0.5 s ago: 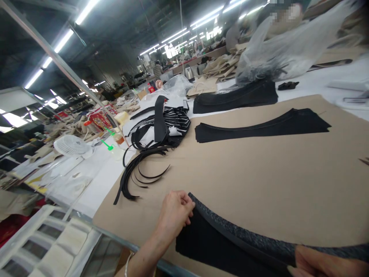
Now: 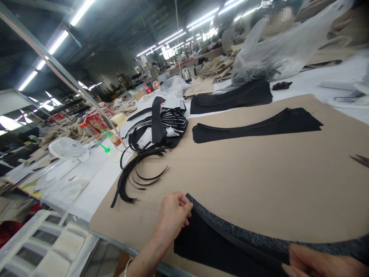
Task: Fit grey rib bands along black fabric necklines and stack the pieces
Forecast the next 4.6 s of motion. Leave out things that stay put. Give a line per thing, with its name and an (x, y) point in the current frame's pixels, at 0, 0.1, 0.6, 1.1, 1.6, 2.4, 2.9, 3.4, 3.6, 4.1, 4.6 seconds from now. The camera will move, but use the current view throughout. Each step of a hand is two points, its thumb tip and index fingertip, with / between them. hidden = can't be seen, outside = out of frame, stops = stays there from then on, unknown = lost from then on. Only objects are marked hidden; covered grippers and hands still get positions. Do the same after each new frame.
black fabric neckline piece: (271, 265) (272, 267) (281, 271) (285, 273) (279, 272) (283, 273) (289, 275) outside (301, 276) outside outside
grey curved rib band: (265, 248) (266, 247) (277, 248) (275, 245) (275, 245) (273, 245) (272, 244) (279, 246) (279, 246) (284, 250) (289, 249)
left hand: (190, 204)/(190, 207) (190, 204)/(190, 207) (191, 203)/(189, 209) (191, 203)/(188, 210) (189, 203)/(188, 210) (226, 242)/(243, 238) (243, 258)/(260, 246) (249, 264)/(266, 248) (250, 262)/(271, 251) (263, 263)/(276, 254) outside/(316, 262)

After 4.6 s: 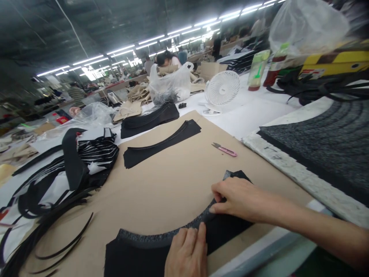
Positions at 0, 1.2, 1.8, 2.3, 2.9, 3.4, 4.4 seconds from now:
black fabric neckline piece: (210, 231) (223, 220) (233, 212) (234, 212) (234, 211) (234, 210) (190, 244)
grey curved rib band: (187, 228) (180, 234) (190, 229) (190, 228) (191, 227) (190, 228) (187, 228)
left hand: (199, 243)/(202, 224) (211, 229)/(215, 216) (221, 218)/(221, 202) (226, 219)/(222, 202) stops
right hand: (213, 208)/(221, 205) (224, 198)/(227, 188) (232, 180)/(225, 177) (230, 179)/(225, 174) (232, 176)/(223, 170) (232, 175)/(226, 171) (234, 168)/(231, 162)

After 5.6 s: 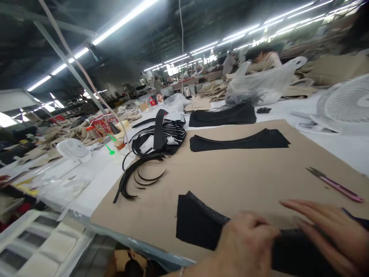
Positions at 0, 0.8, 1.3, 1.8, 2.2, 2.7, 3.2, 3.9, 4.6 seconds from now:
black fabric neckline piece: (283, 252) (255, 241) (252, 241) (250, 239) (246, 239) (250, 241) (251, 239) (250, 238) (257, 235)
grey curved rib band: (283, 234) (257, 228) (256, 229) (254, 228) (251, 227) (254, 229) (255, 229) (253, 229) (258, 228)
left hand: (274, 244)/(286, 238) (190, 200)/(193, 197) (185, 205)/(195, 201) (184, 205)/(194, 199) (185, 206)/(195, 198) (185, 208)/(194, 199) (181, 201)/(190, 198) (180, 205)/(190, 197) (178, 206)/(189, 197)
right hand: (286, 221)/(274, 206) (200, 204)/(197, 203) (201, 203)/(196, 200) (206, 209)/(194, 202) (206, 211)/(194, 201) (208, 213)/(194, 199) (206, 216)/(194, 198) (203, 212)/(190, 194) (201, 213)/(186, 191)

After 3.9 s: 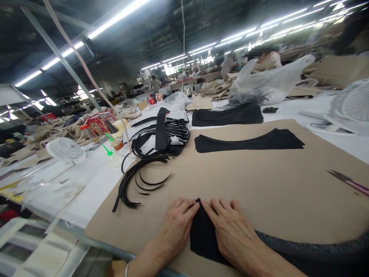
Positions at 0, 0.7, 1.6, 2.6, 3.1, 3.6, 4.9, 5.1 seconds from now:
black fabric neckline piece: (283, 258) (291, 254) (310, 260) (316, 263) (311, 261) (314, 257) (282, 270) (284, 272)
grey curved rib band: (285, 247) (291, 246) (302, 245) (292, 241) (289, 238) (294, 239) (315, 241) (318, 242)
left hand: (191, 215)/(202, 205) (189, 217)/(202, 205) (185, 213)/(195, 208) (213, 213)/(225, 221) (215, 222)/(228, 224) (211, 230)/(228, 225) (241, 245)/(254, 240) (239, 260)/(256, 239)
right hand: (219, 224)/(201, 202) (215, 223)/(196, 198) (214, 226)/(204, 195) (236, 226)/(227, 223) (240, 228)/(228, 228) (241, 232)/(232, 227) (270, 246)/(263, 250) (272, 251)/(257, 246)

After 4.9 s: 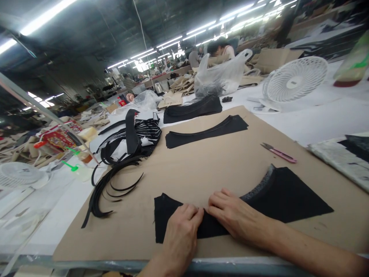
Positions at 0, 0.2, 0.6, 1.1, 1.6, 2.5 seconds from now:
black fabric neckline piece: (222, 227) (223, 228) (222, 229) (224, 226) (238, 221) (242, 222)
grey curved rib band: (242, 199) (243, 199) (245, 200) (250, 194) (227, 207) (230, 210)
left hand: (195, 219)/(206, 211) (193, 231)/(205, 211) (181, 213)/(191, 204) (180, 207)/(188, 198) (214, 214)/(222, 210) (215, 234)/(228, 215)
right hand: (215, 212)/(211, 218) (217, 216)/(208, 216) (214, 214)/(205, 215) (218, 213)/(206, 203) (236, 211)/(232, 207) (240, 210)/(240, 215)

